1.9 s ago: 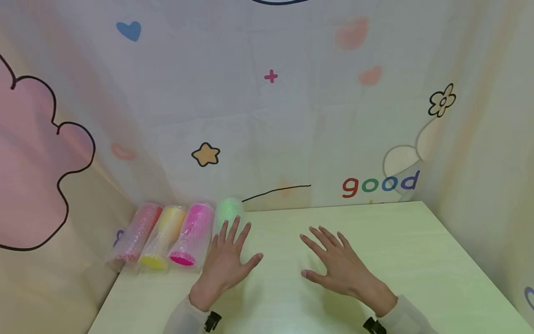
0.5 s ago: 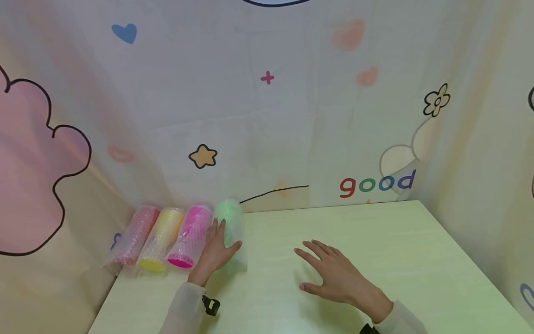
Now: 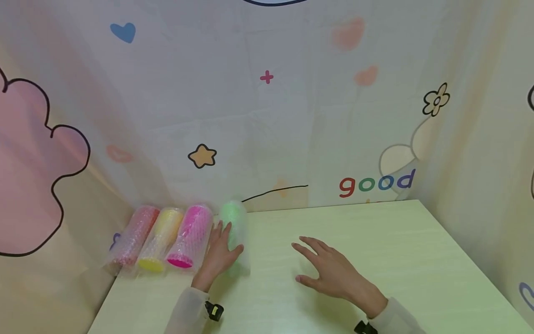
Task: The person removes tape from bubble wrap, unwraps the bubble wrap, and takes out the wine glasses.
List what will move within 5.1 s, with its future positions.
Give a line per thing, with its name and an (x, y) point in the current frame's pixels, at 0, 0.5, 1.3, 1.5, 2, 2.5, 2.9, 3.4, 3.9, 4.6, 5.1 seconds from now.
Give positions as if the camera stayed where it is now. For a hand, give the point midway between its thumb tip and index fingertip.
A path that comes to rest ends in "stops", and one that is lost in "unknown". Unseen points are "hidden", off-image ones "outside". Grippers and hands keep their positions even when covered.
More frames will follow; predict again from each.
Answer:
green plastic wine glass: (233, 230) (242, 236) (260, 242) (264, 244) (279, 249) (279, 251) (284, 254) (291, 258) stops
clear bubble wrap sheet: (234, 238) (244, 242) (261, 249) (266, 251) (280, 255) (280, 256) (286, 258) (293, 264) stops
left hand: (241, 229) (249, 234) (262, 239) (267, 239) (279, 241) (278, 242) (285, 247) (295, 254) unknown
right hand: (295, 254) (289, 244) (290, 242) (290, 241) (291, 240) (288, 242) (291, 245) (297, 246) (298, 249) (301, 252) (301, 254)

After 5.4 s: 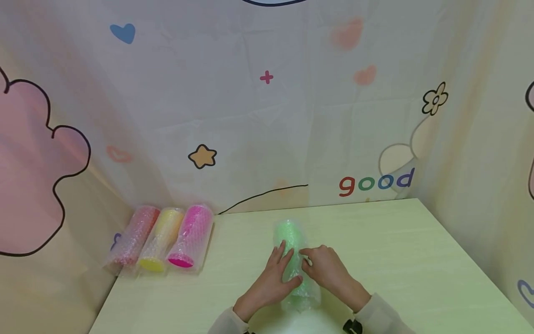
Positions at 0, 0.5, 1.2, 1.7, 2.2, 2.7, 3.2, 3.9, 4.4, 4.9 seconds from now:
clear bubble wrap sheet: (295, 265) (295, 265) (294, 267) (295, 268) (296, 271) (299, 272) stops
right hand: (302, 251) (305, 249) (299, 232) (294, 227) (301, 228) (300, 229) (295, 223) (305, 222) (306, 224) (296, 221)

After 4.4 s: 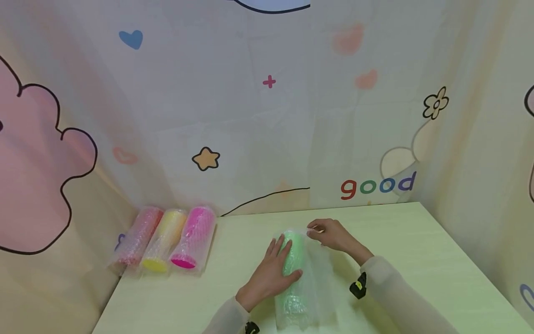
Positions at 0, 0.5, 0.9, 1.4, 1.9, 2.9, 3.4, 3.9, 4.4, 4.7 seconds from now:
clear bubble wrap sheet: (303, 276) (300, 276) (299, 277) (301, 274) (306, 274) (311, 279) (312, 279) stops
right hand: (308, 226) (297, 224) (302, 225) (311, 225) (318, 226) (309, 226) (324, 225) (312, 238) (310, 264) (313, 266)

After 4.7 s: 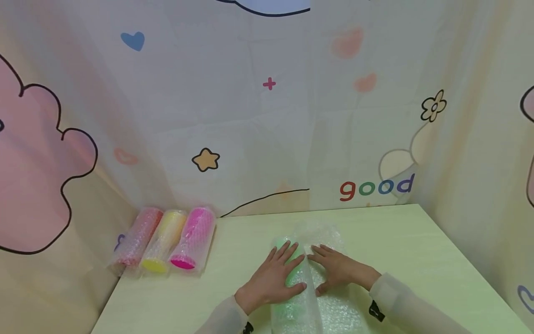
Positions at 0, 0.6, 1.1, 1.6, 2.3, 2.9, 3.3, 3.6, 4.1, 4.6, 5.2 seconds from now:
green plastic wine glass: (290, 276) (294, 276) (294, 275) (300, 275) (292, 274) (287, 275) (289, 276) (290, 276) (284, 275) (280, 275) (274, 274)
clear bubble wrap sheet: (315, 281) (323, 280) (327, 281) (330, 281) (326, 281) (326, 282) (326, 282) (325, 281) (322, 282) (319, 283) (316, 283)
left hand: (306, 262) (300, 260) (296, 254) (314, 254) (298, 255) (286, 256) (295, 245) (299, 248) (284, 249) (272, 253) (261, 257)
right hand: (312, 267) (326, 266) (330, 265) unknown

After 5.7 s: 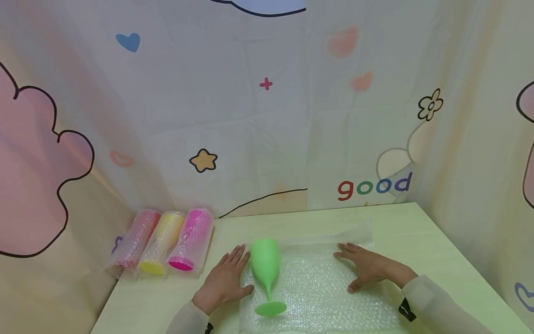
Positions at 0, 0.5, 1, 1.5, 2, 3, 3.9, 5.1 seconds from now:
green plastic wine glass: (267, 275) (262, 276) (266, 278) (267, 278) (262, 280) (266, 281) (267, 281) (260, 264)
left hand: (255, 262) (249, 268) (251, 268) (254, 268) (253, 273) (268, 291) (270, 297) (266, 287)

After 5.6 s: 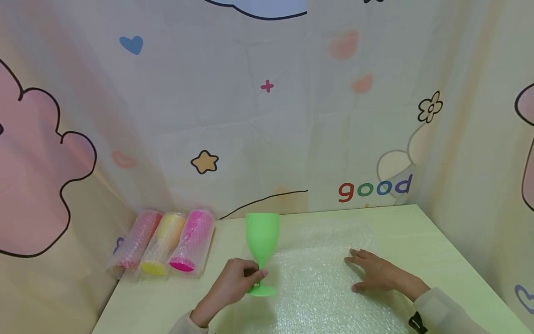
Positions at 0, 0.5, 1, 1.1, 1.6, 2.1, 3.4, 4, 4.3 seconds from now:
green plastic wine glass: (262, 251) (255, 234) (252, 216) (251, 214) (255, 205) (257, 199) (258, 206) stops
left hand: (268, 270) (266, 250) (262, 232) (263, 230) (264, 219) (264, 214) (265, 217) stops

